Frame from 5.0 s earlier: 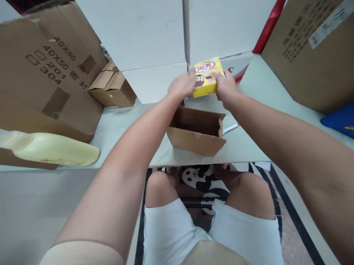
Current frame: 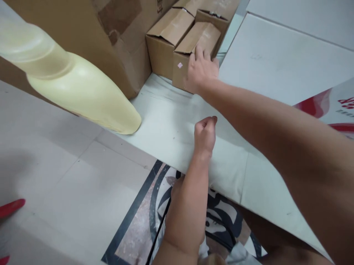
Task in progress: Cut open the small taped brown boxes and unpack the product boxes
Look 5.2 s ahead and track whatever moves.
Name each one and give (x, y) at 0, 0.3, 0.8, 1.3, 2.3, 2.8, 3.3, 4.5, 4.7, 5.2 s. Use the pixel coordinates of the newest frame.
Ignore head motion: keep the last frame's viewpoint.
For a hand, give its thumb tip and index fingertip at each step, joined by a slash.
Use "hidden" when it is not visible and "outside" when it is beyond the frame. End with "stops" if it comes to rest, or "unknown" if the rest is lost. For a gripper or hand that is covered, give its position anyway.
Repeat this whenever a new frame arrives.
small brown cardboard box: (194, 53) (212, 79) (322, 175) outside outside outside outside outside outside outside
white utility knife: (309, 189) (309, 189) (320, 191) (285, 174) (321, 194) outside (346, 226) outside outside outside
left hand: (214, 117)/(205, 129) (209, 113)/(203, 127) (269, 132)/(258, 113) (297, 164)/(277, 140) (347, 213)/(321, 181) (339, 214)/(323, 185) (337, 214)/(322, 184) (334, 214)/(318, 184) stops
right hand: (183, 75)/(188, 60) (226, 112)/(227, 89) (348, 206)/outside (320, 189)/(309, 179) unknown

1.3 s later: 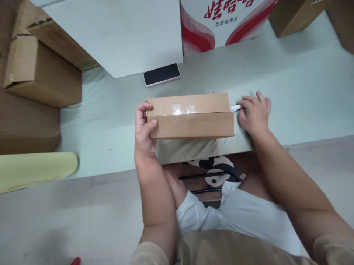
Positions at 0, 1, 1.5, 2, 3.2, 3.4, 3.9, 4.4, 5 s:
small brown cardboard box: (190, 117) (204, 129) (199, 135) (206, 136) (208, 137) (204, 138) (206, 135) (215, 132) (211, 133)
white utility knife: (237, 108) (249, 110) (262, 113) (258, 129) (256, 108) (259, 110) (262, 110) (273, 110) (280, 107)
left hand: (157, 124)/(149, 109) (195, 137)/(188, 120) (196, 140)/(190, 122) stops

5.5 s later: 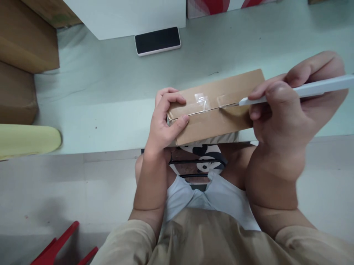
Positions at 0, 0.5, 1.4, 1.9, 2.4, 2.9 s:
small brown cardboard box: (217, 108) (219, 108) (218, 107) (223, 108) (219, 109) (230, 114)
white utility knife: (299, 91) (300, 91) (315, 96) (289, 100) (274, 91) (262, 85)
left hand: (190, 122)/(184, 104) (191, 123)/(184, 103) (187, 122)/(182, 103) (170, 115)/(159, 102) (164, 112)/(182, 113) (165, 123)/(183, 123)
right hand: (272, 80)/(282, 95) (265, 76)/(275, 94) (296, 89)/(311, 102) (281, 91)/(290, 89) (257, 94)/(255, 88) (309, 131)/(251, 113)

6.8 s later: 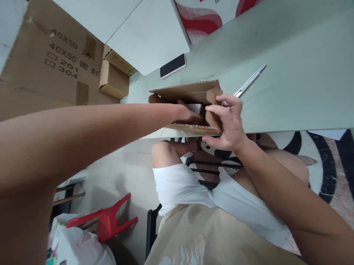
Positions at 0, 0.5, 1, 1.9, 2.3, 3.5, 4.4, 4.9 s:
small brown cardboard box: (188, 107) (191, 105) (200, 99) (188, 96) stops
pink product box: hidden hidden hidden (162, 158) (171, 169) outside (329, 38) (341, 26)
right hand: (198, 141)/(205, 108) (202, 137)/(217, 96) (200, 129)/(216, 89) (171, 178)/(167, 162) (172, 186)/(192, 145) outside outside/(349, 13) (352, 31)/(332, 48)

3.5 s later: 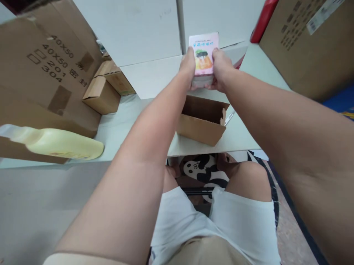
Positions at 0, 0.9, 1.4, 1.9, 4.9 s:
pink product box: (204, 59) (264, 105) (265, 102) (251, 75) hidden
left hand: (191, 47)/(202, 60) (156, 102)/(161, 107) unknown
right hand: (216, 51)/(209, 60) (271, 95)/(267, 98) (269, 105)/(264, 109) (255, 76)/(254, 77) (246, 69)/(245, 75)

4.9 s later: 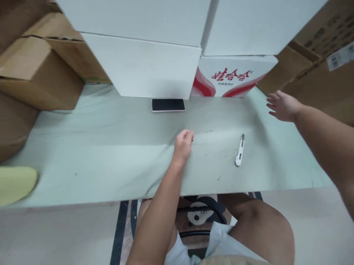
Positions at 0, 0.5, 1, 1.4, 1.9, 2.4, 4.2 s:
small brown cardboard box: (40, 75) (40, 75) (40, 75) (48, 80) (111, 110) (192, 153) (204, 153)
left hand: (192, 133)/(192, 139) (167, 135)/(169, 143) (112, 145)/(115, 152) (102, 148)/(102, 156) (66, 163)/(65, 170) (148, 150)/(152, 135) (175, 165)/(171, 147)
right hand: (270, 91)/(263, 96) (186, 105)/(184, 99) (46, 110)/(25, 95) (32, 108)/(26, 92) (132, 132)/(120, 120) (212, 163)/(208, 146) unknown

